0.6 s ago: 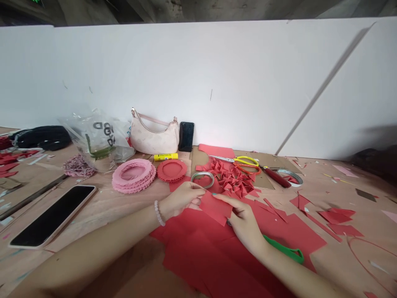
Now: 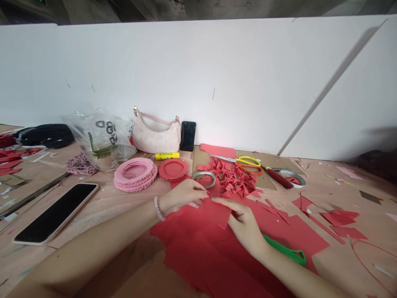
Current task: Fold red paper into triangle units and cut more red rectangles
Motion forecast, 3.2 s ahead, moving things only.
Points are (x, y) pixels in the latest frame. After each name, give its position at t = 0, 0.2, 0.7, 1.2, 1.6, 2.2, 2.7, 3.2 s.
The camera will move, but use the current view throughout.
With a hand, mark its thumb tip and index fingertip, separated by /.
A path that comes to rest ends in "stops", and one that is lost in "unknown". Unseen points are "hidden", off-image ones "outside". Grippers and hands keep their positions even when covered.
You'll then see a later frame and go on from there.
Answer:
small red paper rectangle: (215, 212) (216, 205) (213, 190) (198, 170) (199, 172) (202, 178) (214, 183) (212, 190)
left hand: (210, 195)/(207, 201) (211, 188)/(211, 195) (206, 182)/(197, 191) (192, 168)/(193, 173) (193, 171)/(194, 174) (197, 175)/(197, 177) (203, 182)/(206, 180) (207, 184)/(209, 187)
right hand: (225, 215)/(211, 201) (222, 204)/(216, 195) (221, 199)/(220, 191) (228, 201)/(222, 199) (223, 197)/(218, 194) (219, 189)/(216, 182) (223, 191)/(217, 191) (223, 192)/(219, 188)

